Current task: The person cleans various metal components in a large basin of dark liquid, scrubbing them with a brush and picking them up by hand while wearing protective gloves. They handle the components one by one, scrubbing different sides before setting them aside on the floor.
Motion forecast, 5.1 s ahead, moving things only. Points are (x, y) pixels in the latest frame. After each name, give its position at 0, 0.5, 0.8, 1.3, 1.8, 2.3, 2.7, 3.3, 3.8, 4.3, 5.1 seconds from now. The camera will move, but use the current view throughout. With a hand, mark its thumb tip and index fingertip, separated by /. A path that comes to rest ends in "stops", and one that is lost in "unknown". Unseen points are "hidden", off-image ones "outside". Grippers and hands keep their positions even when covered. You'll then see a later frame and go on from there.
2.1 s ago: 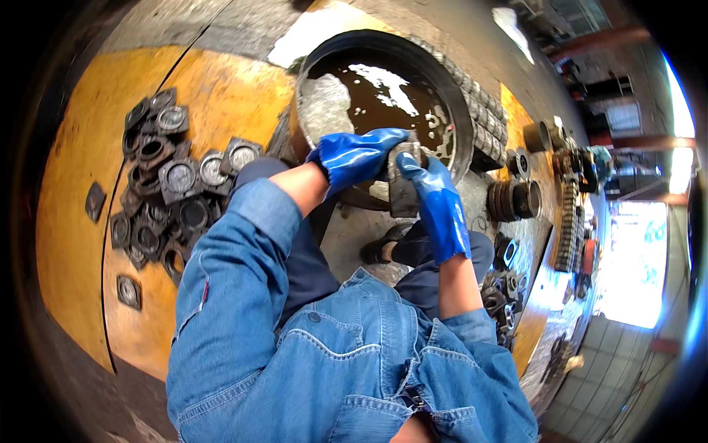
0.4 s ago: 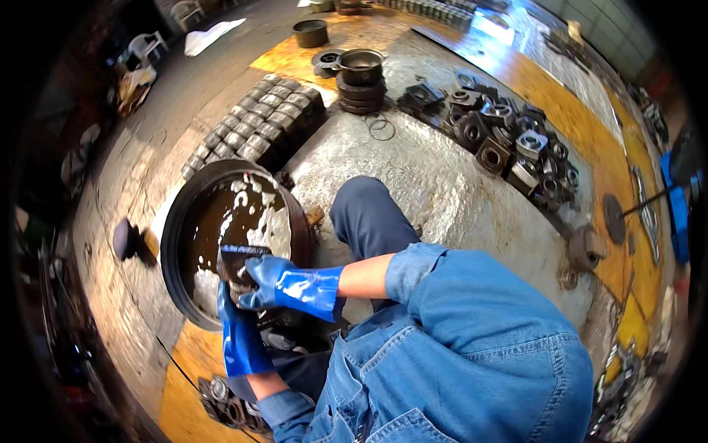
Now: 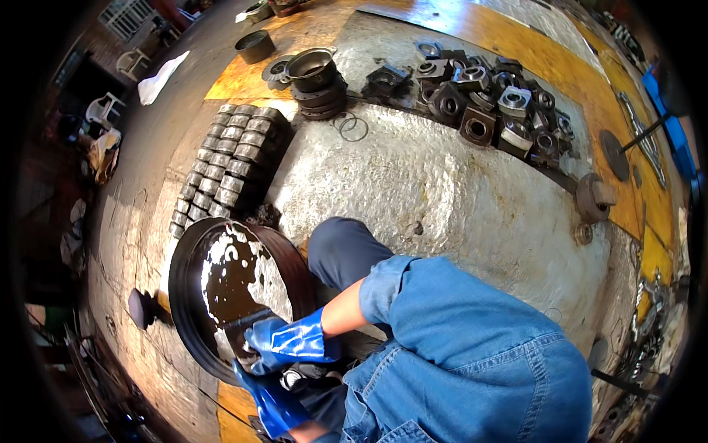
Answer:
square metal bearing housing: (247, 336) (239, 364) (200, 313) (471, 69) (490, 106) stops
red-handled brush: hidden hidden hidden hidden hidden hidden (222, 237) (222, 237) (222, 237) (232, 260) (253, 302)
left hand: (236, 352)/(248, 338) (238, 342)/(250, 339) (209, 298)/(222, 294) (272, 130)/(288, 143) (230, 319)/(236, 321) (266, 338)/(273, 342) (267, 336)/(273, 340) (271, 333)/(277, 337) (276, 336)/(282, 343) (286, 345)/(291, 347) (272, 336)/(276, 341)
right hand: (253, 365)/(258, 350) (244, 365)/(253, 354) (217, 301)/(229, 294) (470, 60)/(485, 60) (285, 193)/(296, 177) (265, 317)/(268, 306) (258, 266)/(266, 264) (318, 307)/(312, 299) (238, 261)/(248, 247) (245, 243)/(250, 230) (263, 309)/(256, 309)

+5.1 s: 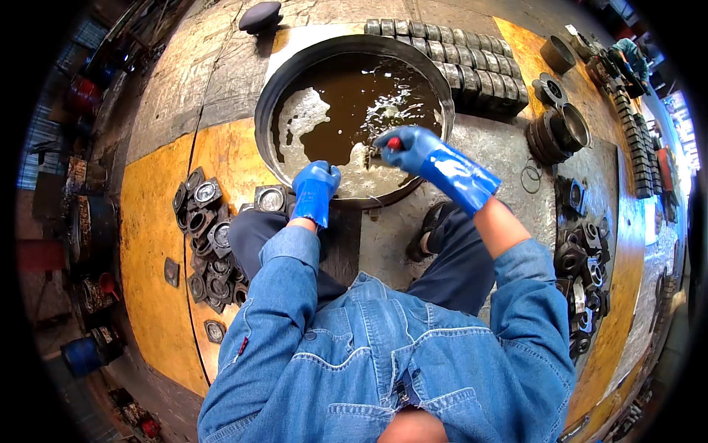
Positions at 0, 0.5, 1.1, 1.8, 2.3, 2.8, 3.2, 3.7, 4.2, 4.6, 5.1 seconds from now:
red-handled brush: (391, 145) (379, 184) (371, 198) stops
left hand: (332, 168)/(324, 173) (330, 172)/(325, 176) (330, 172)/(324, 176) (325, 162)/(323, 167) (319, 181)/(319, 180) (313, 199)/(311, 194) (313, 196)/(304, 199) (204, 166)/(199, 169) (233, 203)/(235, 202) (283, 213)/(282, 216) (337, 216)/(331, 218)
right hand: (382, 156)/(374, 147) (379, 195)/(369, 184) (380, 213)/(371, 192) (379, 152)/(373, 143) (424, 137)/(402, 125) (391, 159)/(361, 164) (429, 174)/(405, 164) (520, 363)/(512, 359) (546, 380)/(532, 379) (592, 305)/(580, 308) (616, 204)/(609, 208)

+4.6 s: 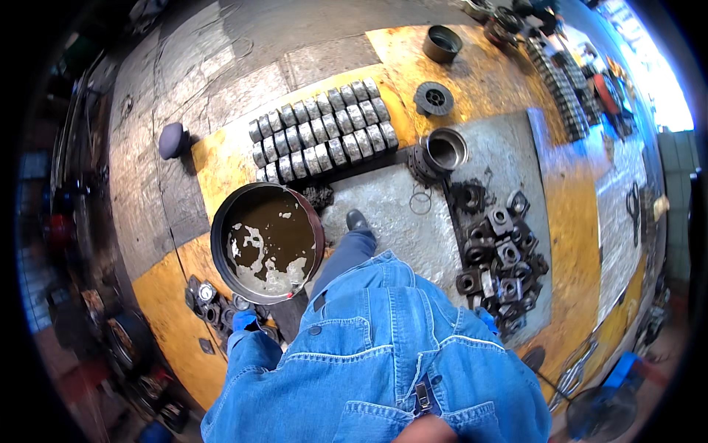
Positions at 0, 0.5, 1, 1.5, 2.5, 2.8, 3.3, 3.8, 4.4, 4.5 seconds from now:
curved metal block: (256, 131) (256, 131) (256, 131) (256, 131) (256, 131) (256, 131) (274, 131) (265, 134) (267, 157) (276, 178)
left hand: (259, 313)/(259, 313) (284, 305)/(282, 304) (332, 314)/(332, 317) (343, 307)/(351, 309) (314, 242)/(322, 242) (336, 267)/(347, 264) (353, 293)/(366, 292) (361, 294)/(367, 293) (339, 266)/(346, 259) (334, 265)/(341, 259)
right hand: (479, 308)/(473, 308) (490, 227)/(485, 231) (489, 149)/(487, 156) (443, 106)/(446, 113) (359, 72)/(371, 69) (291, 102)/(295, 99) (274, 132)/(275, 129) (266, 133)/(271, 133) (274, 138)/(257, 142) (281, 155)/(264, 164)

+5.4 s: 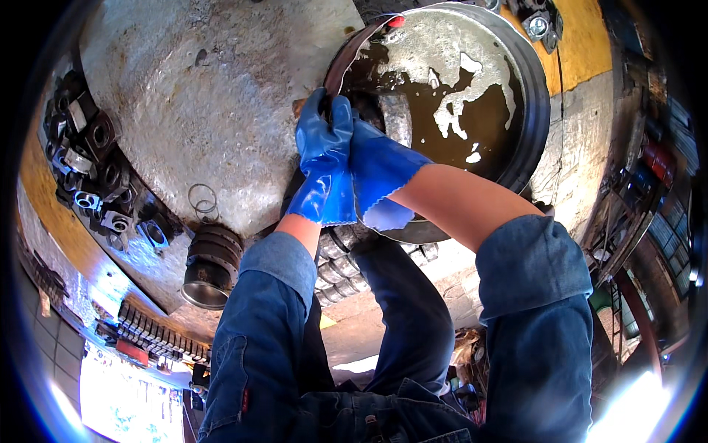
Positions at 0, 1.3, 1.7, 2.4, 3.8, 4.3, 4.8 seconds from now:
curved metal block: (376, 117) (342, 117) (334, 93) (361, 130) stops
curved metal block: hidden hidden hidden hidden (405, 266) (365, 182) (341, 169)
left hand: (344, 98)/(322, 91) (315, 97)/(315, 108) (301, 85)/(297, 88) (270, 57)/(252, 60) (337, 78)/(317, 63) (344, 85)/(324, 69) (333, 78)/(294, 62)
right hand: (363, 159)/(356, 144) (333, 122)/(337, 117) (329, 119)/(331, 112) (450, 225)/(447, 223) (454, 264)/(444, 255) (404, 166)/(386, 166) (406, 161)/(392, 157)

